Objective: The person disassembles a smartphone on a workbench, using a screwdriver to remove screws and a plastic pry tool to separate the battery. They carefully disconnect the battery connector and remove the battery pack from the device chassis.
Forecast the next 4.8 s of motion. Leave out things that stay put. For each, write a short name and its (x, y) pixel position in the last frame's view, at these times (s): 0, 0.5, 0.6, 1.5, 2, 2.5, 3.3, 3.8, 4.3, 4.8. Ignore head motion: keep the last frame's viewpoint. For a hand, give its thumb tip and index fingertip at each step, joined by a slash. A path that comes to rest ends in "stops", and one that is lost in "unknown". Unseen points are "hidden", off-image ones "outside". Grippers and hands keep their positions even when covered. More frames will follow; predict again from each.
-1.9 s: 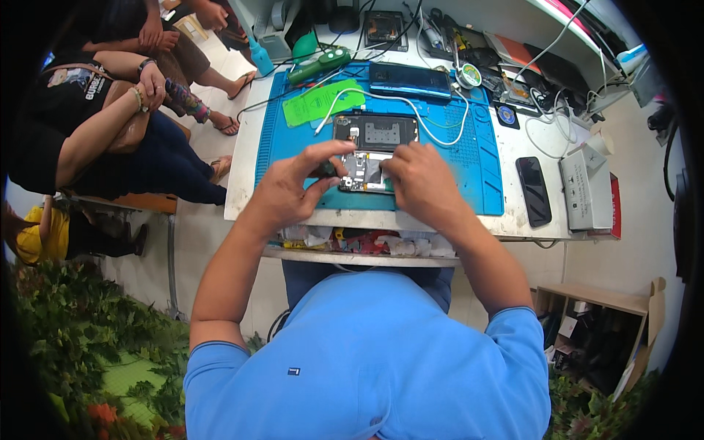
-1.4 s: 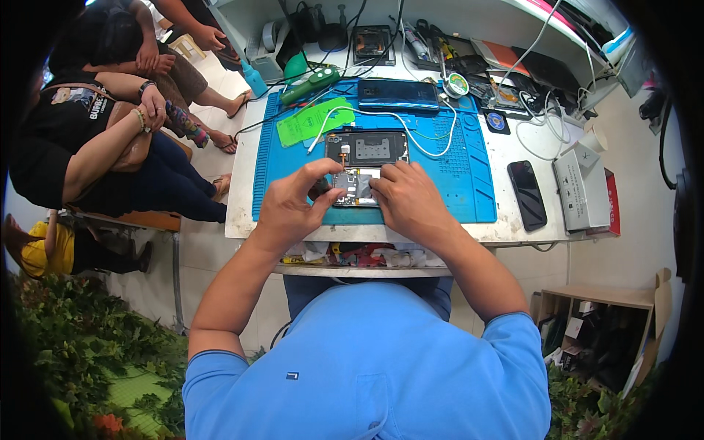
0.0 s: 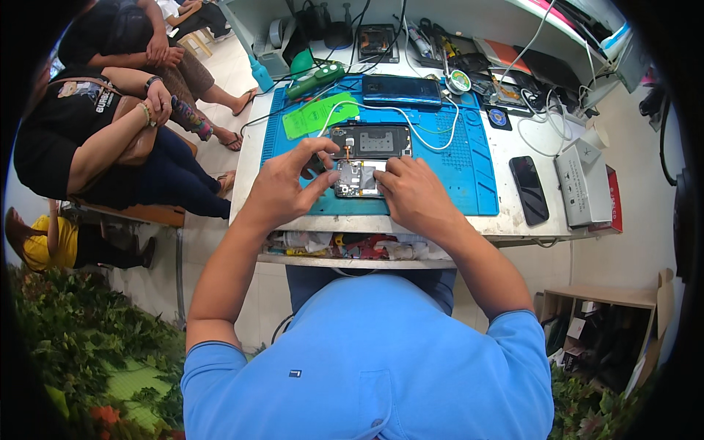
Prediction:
black and green screwdriver: (317, 166) (317, 172) (315, 170) (310, 174) (300, 150) (313, 148) (323, 140) stops
left hand: (332, 181)/(334, 152) (331, 186)/(337, 149) (331, 185)/(336, 148) (332, 188)/(320, 141) (322, 156)/(295, 117) (333, 158)/(318, 117) (334, 153)/(332, 126) (341, 152)/(337, 126) stops
right hand: (384, 190)/(378, 176) (379, 193)/(376, 188) (374, 194)/(373, 191) (359, 198)/(357, 190) (375, 152)/(378, 149) (385, 169)/(380, 163) (387, 195)/(379, 180) stops

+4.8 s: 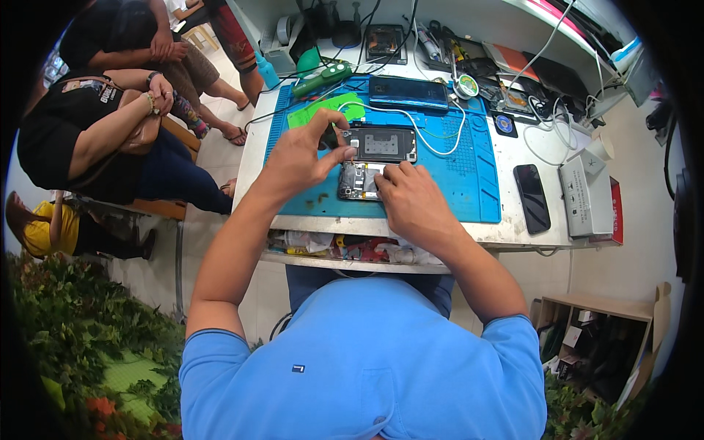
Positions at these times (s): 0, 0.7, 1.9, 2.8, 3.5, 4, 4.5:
black and green screwdriver: (331, 137) (329, 141) (298, 142) hidden (315, 161) stops
left hand: (348, 148)/(343, 127) (344, 156)/(357, 111) (322, 154)/(305, 101) (350, 169)/(351, 162) (307, 111)/(309, 104) (321, 95)/(325, 83) (329, 131)/(329, 130)
right hand: (391, 198)/(383, 182) (383, 185)/(380, 177) (383, 150)/(385, 145) (385, 181)/(380, 174) (379, 190)/(381, 173) stops

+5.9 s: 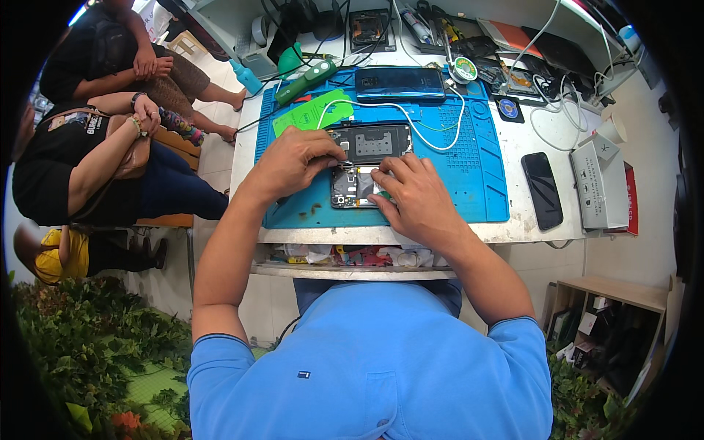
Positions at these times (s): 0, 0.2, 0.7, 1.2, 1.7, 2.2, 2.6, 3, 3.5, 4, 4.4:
silver curved tweezers: (328, 161) (328, 157) (329, 155) (333, 152) (334, 150) (333, 148) (329, 143) (339, 153) (337, 179) stops
left hand: (332, 163)/(341, 159) (335, 162)/(342, 157) (336, 162)/(343, 157) (334, 156)/(346, 155) (332, 155)/(345, 155) (334, 154)/(345, 153) (334, 152)/(341, 144) (345, 162)/(344, 148) (337, 184)/(337, 175) (336, 186)/(336, 178) (333, 189)/(337, 180)

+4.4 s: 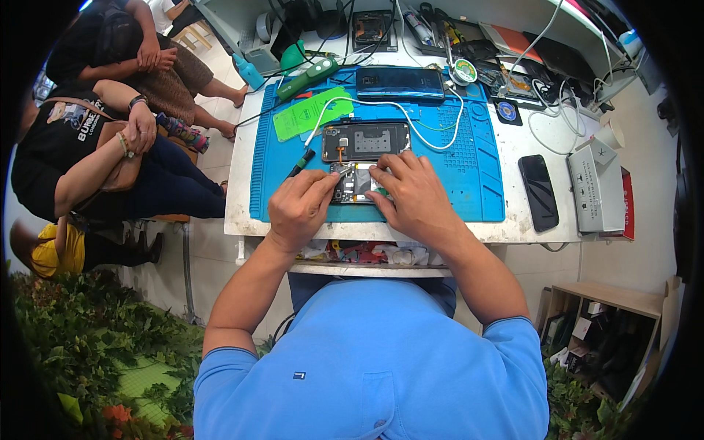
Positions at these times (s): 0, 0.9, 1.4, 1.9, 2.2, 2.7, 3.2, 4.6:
silver curved tweezers: (336, 175) (320, 159) (322, 159) (322, 158) (322, 156) (318, 147) (334, 127) (362, 154)
left hand: (331, 185)/(335, 176) (329, 160)/(323, 154) (331, 161)/(326, 154) (332, 160)/(328, 154) (333, 159)/(328, 153) (330, 146)/(327, 142) (344, 133)/(342, 125) (343, 164)/(378, 142)
right hand: (372, 196)/(374, 172) (373, 196)/(375, 172) (374, 196)/(375, 172) (373, 195)/(375, 172) (374, 196)/(375, 172) (372, 174)/(375, 160) (377, 180)/(382, 166) (371, 196)/(377, 171)

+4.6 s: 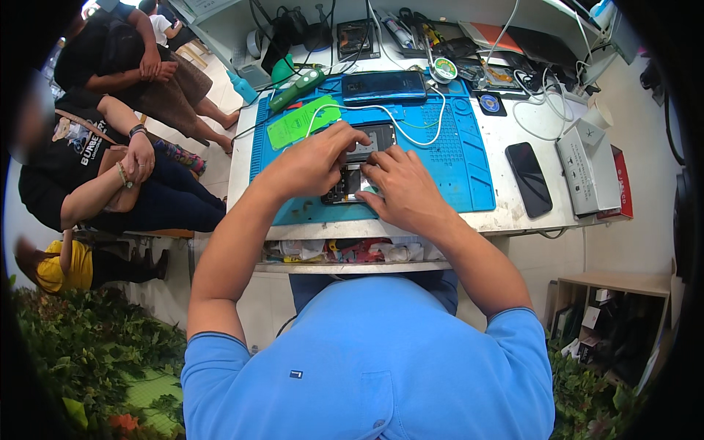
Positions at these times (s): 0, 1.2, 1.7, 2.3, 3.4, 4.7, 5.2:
silver curved tweezers: (349, 155) (266, 171) stops
gray motherboard cover plate: (341, 187) (338, 186) (335, 185) (329, 181) (322, 137) stops
left hand: (333, 167)/(365, 144) (323, 201)/(321, 176) (354, 197)/(343, 169) (337, 177)/(340, 159) (309, 124)/(298, 119) (348, 171)/(341, 136) (340, 174)/(330, 142)
right hand: (362, 196)/(366, 172) (369, 206)/(370, 170) (351, 177)/(365, 163) (356, 179)/(355, 182) (369, 197)/(372, 168) (377, 161)/(353, 156) (402, 155)/(343, 165)

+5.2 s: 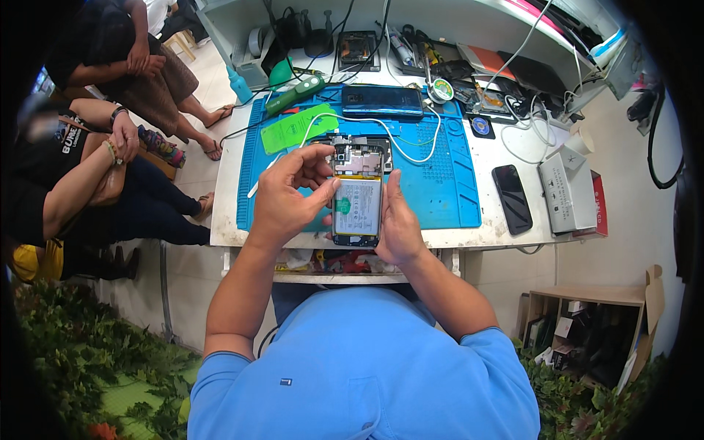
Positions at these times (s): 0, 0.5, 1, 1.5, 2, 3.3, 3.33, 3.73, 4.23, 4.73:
opened smartphone chassis with battery: (357, 194) (360, 194) (362, 196) (363, 196) (367, 194) (370, 193) (370, 192) (370, 195) (368, 197) (374, 201)
left hand: (337, 185)/(330, 152) (336, 187)/(329, 157) (344, 213)/(345, 197) (343, 207)/(345, 195) (346, 205)/(341, 200) (351, 206)/(337, 206) (351, 205)/(337, 206) (345, 212)/(332, 210) (347, 214)/(334, 211) (343, 215)/(336, 214)
right hand: (400, 170)/(339, 175) (401, 173)/(341, 176) (392, 178)/(344, 174) (393, 178)/(348, 176) (372, 187)/(355, 176) (361, 202)/(362, 180) (361, 202)/(362, 180) (361, 206)/(362, 181) (362, 200)/(361, 179) (358, 205)/(361, 180)

